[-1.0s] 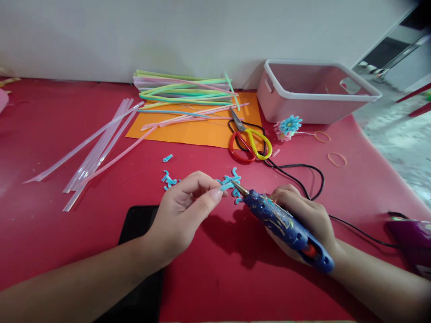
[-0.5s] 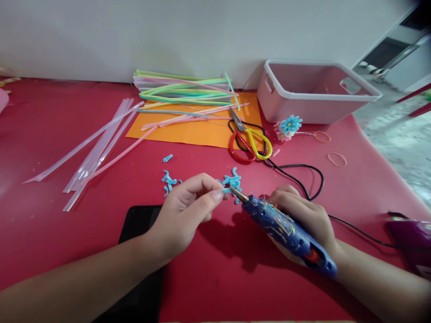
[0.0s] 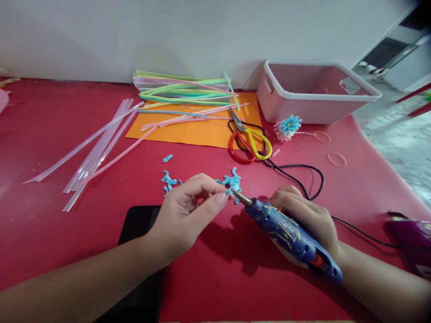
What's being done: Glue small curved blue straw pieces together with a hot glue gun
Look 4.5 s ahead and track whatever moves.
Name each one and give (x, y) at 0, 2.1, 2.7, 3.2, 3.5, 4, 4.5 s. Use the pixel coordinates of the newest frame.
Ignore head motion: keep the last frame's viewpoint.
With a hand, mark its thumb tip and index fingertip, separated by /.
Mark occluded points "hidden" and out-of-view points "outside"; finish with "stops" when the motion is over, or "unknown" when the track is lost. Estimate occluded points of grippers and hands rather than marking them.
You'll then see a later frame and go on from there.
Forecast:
blue hot glue gun: (291, 237) (298, 211) (295, 214) (295, 214) (295, 213) (296, 210) (299, 211)
small curved blue straw piece: hidden hidden hidden hidden (220, 178) (235, 200) (237, 200)
left hand: (225, 195)/(225, 206) (181, 176)/(185, 179) (201, 188)/(203, 188) (217, 188)/(214, 194) (218, 180)/(219, 179) (239, 201)/(240, 195) (239, 203)/(237, 198)
right hand: (268, 220)/(270, 223) (269, 208)/(276, 208) (269, 211)/(275, 209) (269, 212)/(277, 211) (267, 212)/(277, 211) (267, 208)/(275, 208) (268, 206)/(275, 206)

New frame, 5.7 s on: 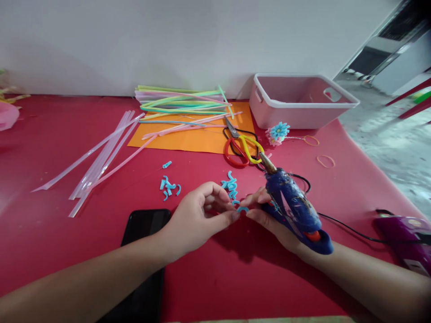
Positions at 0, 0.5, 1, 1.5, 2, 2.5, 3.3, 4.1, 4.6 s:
blue hot glue gun: (292, 215) (292, 220) (272, 222) (274, 220) stops
small curved blue straw piece: (242, 209) (226, 191) (221, 188) stops
left hand: (242, 215)/(225, 206) (226, 193)/(209, 192) (222, 188)/(195, 193) (223, 190)/(196, 194) (221, 190)/(195, 194) (224, 191)/(197, 194) stops

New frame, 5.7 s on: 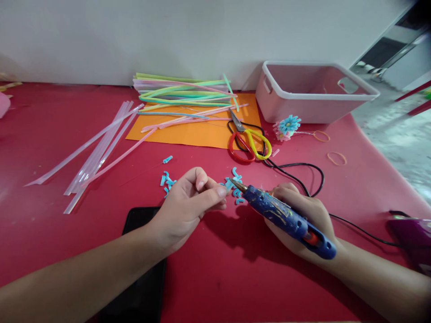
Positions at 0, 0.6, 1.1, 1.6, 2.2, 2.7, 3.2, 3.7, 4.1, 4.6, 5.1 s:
blue hot glue gun: (286, 219) (287, 219) (286, 221) (285, 223) (284, 225) (288, 222) (286, 223) (285, 221) (293, 228) (317, 218) (313, 217)
small curved blue straw piece: (228, 186) (228, 185) (228, 186) (228, 186) (228, 186) (228, 185) (229, 189) (228, 187) (231, 191) (250, 222) (251, 227)
left hand: (227, 190)/(199, 192) (225, 190)/(198, 193) (226, 189)/(197, 193) (228, 189)/(197, 194) (229, 191)/(198, 193) (230, 190)/(198, 193) (228, 191)/(199, 194) (225, 191)/(198, 195) (228, 194)/(203, 195) (247, 218)/(224, 212) (259, 223)/(230, 215)
right hand: (266, 214)/(270, 214) (268, 211)/(273, 215) (267, 215)/(273, 218) (264, 216)/(273, 219) (263, 219)/(267, 218) (266, 214)/(273, 216) (267, 215)/(272, 218) (264, 213)/(271, 217) (263, 219)/(273, 222) (258, 230)/(267, 210) (258, 226)/(260, 217)

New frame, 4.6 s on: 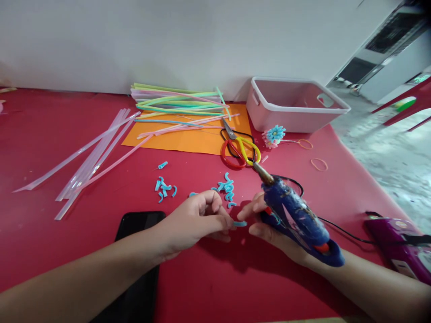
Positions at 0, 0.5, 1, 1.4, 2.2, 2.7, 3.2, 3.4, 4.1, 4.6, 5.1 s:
blue hot glue gun: (298, 218) (295, 218) (293, 223) (299, 208) (284, 215) (278, 219) (275, 218) (275, 218) (273, 220) (268, 221) (265, 221)
small curved blue straw piece: (240, 223) (241, 229) (239, 232) (244, 224) (221, 184) (223, 185) (222, 184) (222, 184) (220, 184) stops
left hand: (238, 220)/(216, 215) (247, 223)/(221, 218) (246, 222)/(223, 219) (241, 225)/(242, 221) (224, 190)/(220, 196) (225, 192)/(219, 196) (224, 191)/(218, 194) (222, 191)/(218, 193) (223, 191)/(218, 194) (219, 190)/(211, 196) (215, 191)/(205, 199)
right hand: (248, 231)/(254, 212) (248, 227)/(249, 218) (245, 231)/(253, 222) (249, 218)/(256, 213) (257, 214)/(258, 210) (255, 217)/(260, 215) (253, 214)/(261, 216) (253, 214)/(258, 215) (253, 214)/(258, 216) (253, 218)/(256, 216) (250, 219)/(254, 213)

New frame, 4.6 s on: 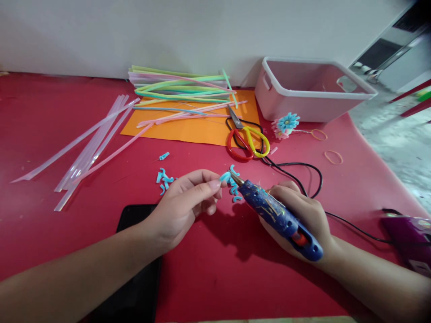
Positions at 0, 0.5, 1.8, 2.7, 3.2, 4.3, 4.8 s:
blue hot glue gun: (277, 217) (274, 218) (269, 220) (267, 222) (285, 216) (280, 218) (281, 220)
left hand: (226, 184)/(217, 189) (221, 184)/(210, 193) (215, 185)/(209, 197) (218, 185)/(209, 198) (222, 182)/(221, 189) (228, 184)/(226, 185) (228, 184)/(224, 186)

